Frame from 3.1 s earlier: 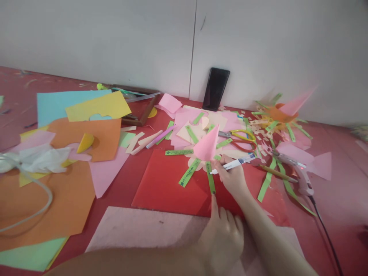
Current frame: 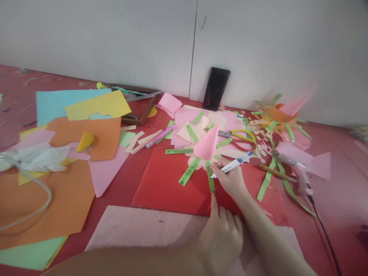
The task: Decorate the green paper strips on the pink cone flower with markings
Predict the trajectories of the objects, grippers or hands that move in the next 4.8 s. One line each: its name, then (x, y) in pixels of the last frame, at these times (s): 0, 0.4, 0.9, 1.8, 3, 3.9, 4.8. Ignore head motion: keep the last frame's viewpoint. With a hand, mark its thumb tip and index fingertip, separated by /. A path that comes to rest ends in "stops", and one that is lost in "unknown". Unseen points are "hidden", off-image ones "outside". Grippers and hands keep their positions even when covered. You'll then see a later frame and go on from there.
white marker pen: (232, 165) (232, 164) (232, 165) (243, 173) (240, 175) (242, 173) (242, 173)
right hand: (214, 166)/(225, 175) (214, 166)/(226, 175) (214, 166)/(226, 175) (222, 168)/(230, 182) (219, 172)/(230, 185) (222, 173)/(229, 185) (222, 172)/(230, 185)

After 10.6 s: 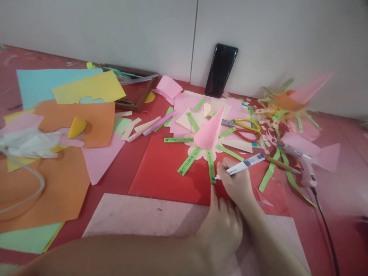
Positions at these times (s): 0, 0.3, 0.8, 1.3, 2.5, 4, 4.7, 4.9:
white marker pen: (240, 166) (241, 166) (240, 166) (240, 166) (239, 166) (240, 166) (266, 167) (260, 165)
right hand: (219, 166)/(231, 177) (219, 166)/(232, 177) (220, 166)/(232, 177) (219, 166)/(231, 177) (218, 166)/(231, 177) (218, 165)/(231, 177) (250, 147)/(243, 150) (254, 147)/(248, 147)

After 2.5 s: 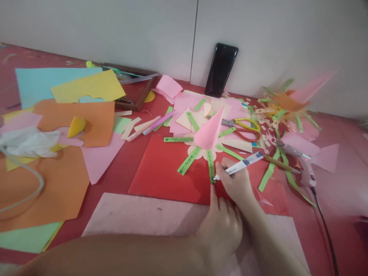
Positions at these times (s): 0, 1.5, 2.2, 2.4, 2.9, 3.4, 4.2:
white marker pen: (239, 166) (240, 166) (266, 167) (260, 165) (250, 162) (247, 166) (256, 163)
left hand: (233, 217)/(230, 210) (232, 218)/(229, 212) (230, 218)/(227, 209) (229, 220)/(226, 212) (206, 117)/(209, 117) (217, 129)/(225, 122) (208, 121)/(203, 117)
right hand: (218, 166)/(231, 177) (218, 164)/(231, 177) (250, 147)/(243, 150) (254, 147)/(248, 147) (243, 147)/(239, 146) (236, 148)/(233, 147) (247, 145)/(241, 146)

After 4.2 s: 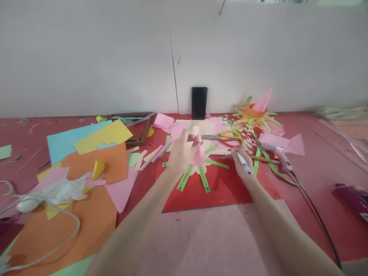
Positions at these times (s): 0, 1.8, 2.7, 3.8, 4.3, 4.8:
white marker pen: (243, 163) (237, 161) (227, 159) (223, 158) stops
left hand: (199, 141)/(195, 140) (203, 158)/(199, 139) (202, 161)/(201, 144) stops
right hand: (233, 151)/(229, 152) (230, 152)/(227, 152) (211, 155)/(216, 165) stops

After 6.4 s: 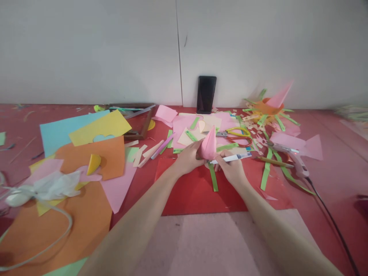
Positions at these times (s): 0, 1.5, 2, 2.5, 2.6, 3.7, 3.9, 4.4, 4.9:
right hand: (216, 155)/(220, 165) (218, 155)/(224, 166) (217, 157)/(223, 167) (216, 159)/(222, 167) (216, 159)/(223, 167) (219, 157)/(225, 167) (221, 156)/(228, 166) (217, 157)/(224, 168) (217, 158)/(225, 168)

